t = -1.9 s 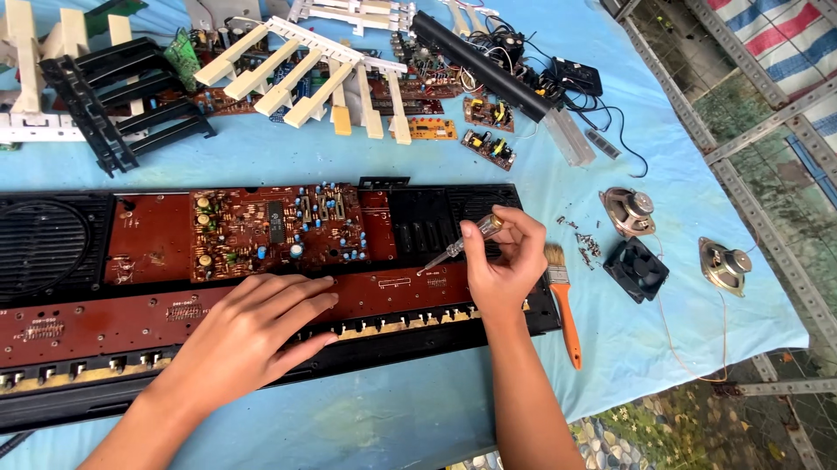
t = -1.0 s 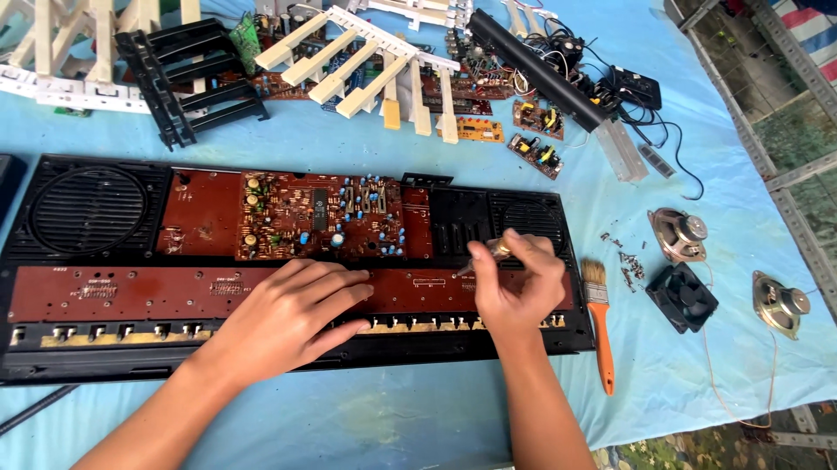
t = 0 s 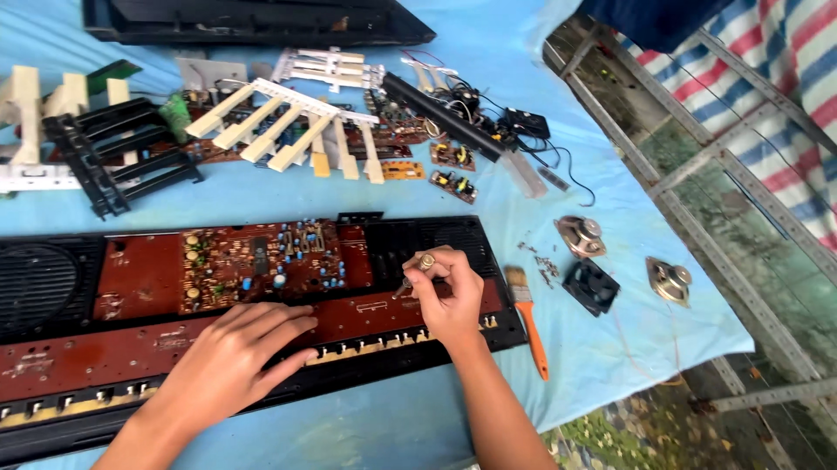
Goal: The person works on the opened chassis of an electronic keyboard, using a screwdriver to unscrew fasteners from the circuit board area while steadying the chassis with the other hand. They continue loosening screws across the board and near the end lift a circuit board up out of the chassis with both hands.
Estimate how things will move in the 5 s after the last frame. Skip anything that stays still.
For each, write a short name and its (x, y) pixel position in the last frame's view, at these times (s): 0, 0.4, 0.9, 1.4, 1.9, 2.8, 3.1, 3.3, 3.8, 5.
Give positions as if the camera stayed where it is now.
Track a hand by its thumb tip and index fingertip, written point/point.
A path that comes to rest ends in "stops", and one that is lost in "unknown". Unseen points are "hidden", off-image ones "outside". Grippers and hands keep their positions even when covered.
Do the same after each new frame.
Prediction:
clear-handled screwdriver with brass cap: (417, 272) (420, 288) (422, 286) (413, 300) (414, 285) (417, 273) (418, 278) (420, 276) (430, 277) (416, 284)
left hand: (309, 359)/(317, 323) (304, 358)/(312, 323) (307, 357)/(310, 324) (297, 331)/(319, 311) (308, 346)/(307, 318) (309, 344)/(310, 324) (313, 345)/(309, 327) stops
right hand: (413, 271)/(421, 266) (408, 288)/(425, 278) (415, 290)/(422, 258) (397, 294)/(415, 290) (416, 286)/(415, 290) (417, 275)/(415, 275) (411, 279)/(423, 269) (420, 274)/(420, 263) (423, 272)/(443, 266) (403, 283)/(416, 278)

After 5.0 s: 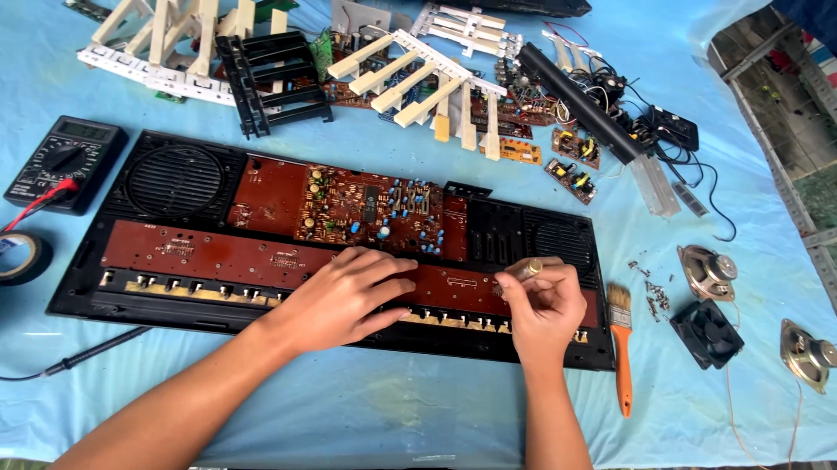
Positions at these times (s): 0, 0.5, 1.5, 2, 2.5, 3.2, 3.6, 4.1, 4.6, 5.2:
right hand: (504, 271)/(520, 271) (529, 267)/(531, 266) (527, 269)/(511, 259) stops

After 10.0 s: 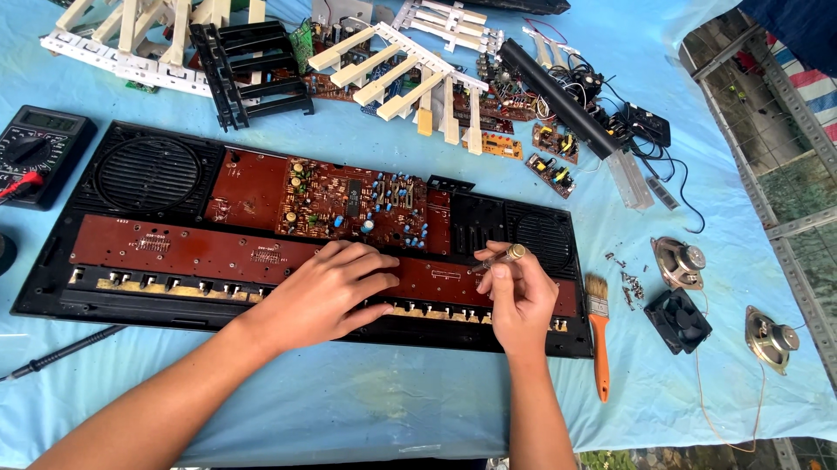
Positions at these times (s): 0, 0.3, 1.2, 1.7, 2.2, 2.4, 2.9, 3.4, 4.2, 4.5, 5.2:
clear-handled screwdriver with brass cap: (500, 260) (498, 261) (492, 262) (505, 265) (491, 264) (504, 260) (505, 259) (499, 262) (485, 265) (482, 265) (477, 264)
right hand: (502, 263)/(490, 255) (501, 263)/(487, 260) (492, 262)/(478, 267) (493, 259)/(507, 266) (482, 262)/(489, 261) (501, 258)/(500, 253) (504, 258)/(503, 252) (496, 259)/(496, 250) (482, 264)/(480, 256) (479, 265)/(476, 257) (476, 266)/(473, 261)

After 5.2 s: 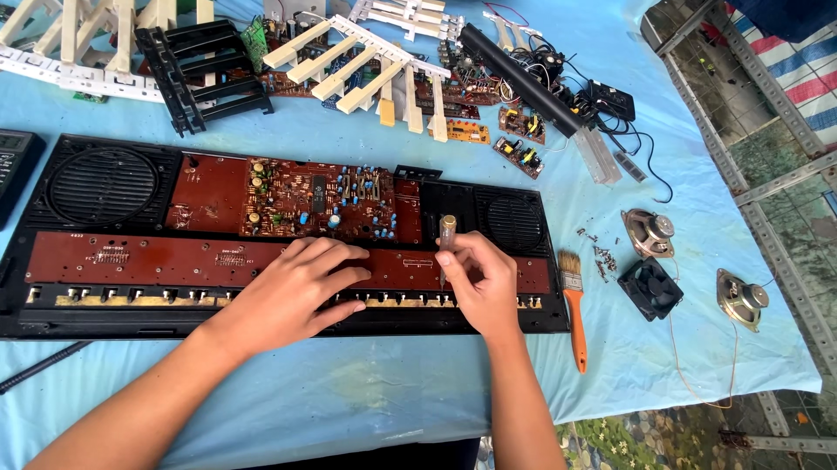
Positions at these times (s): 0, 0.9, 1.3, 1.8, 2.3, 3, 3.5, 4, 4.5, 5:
clear-handled screwdriver with brass cap: (445, 249) (445, 249) (391, 260) (388, 281) (398, 267) (454, 219) (451, 219) (541, 225) (520, 235) (491, 236)
right hand: (444, 251)/(440, 246) (444, 252)/(440, 247) (428, 260)/(420, 255) (438, 248)/(445, 267) (405, 278)/(410, 282) (447, 227)/(455, 208) (445, 226)/(451, 211) (539, 226)/(549, 221) (514, 236)/(520, 231) (481, 242)/(493, 242)

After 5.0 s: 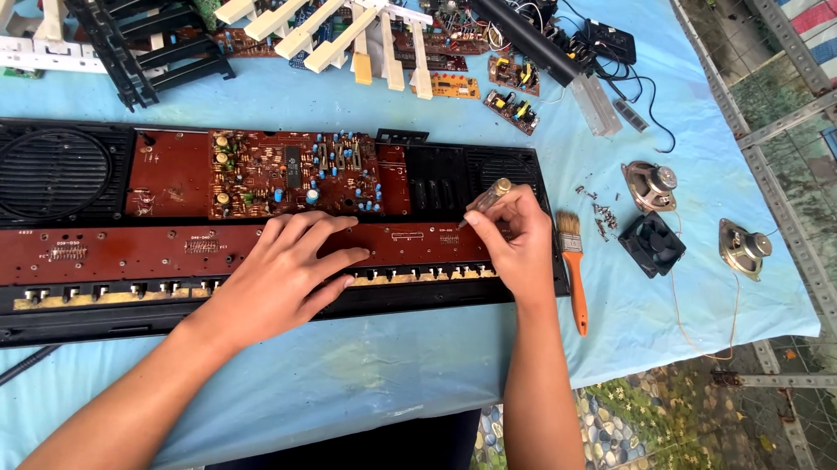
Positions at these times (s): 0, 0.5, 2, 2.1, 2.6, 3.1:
right hand: (473, 211)/(486, 209) (482, 207)/(475, 193) (472, 207)/(495, 169) (474, 207)/(495, 170) (478, 208)/(492, 179) (477, 207)/(491, 178)

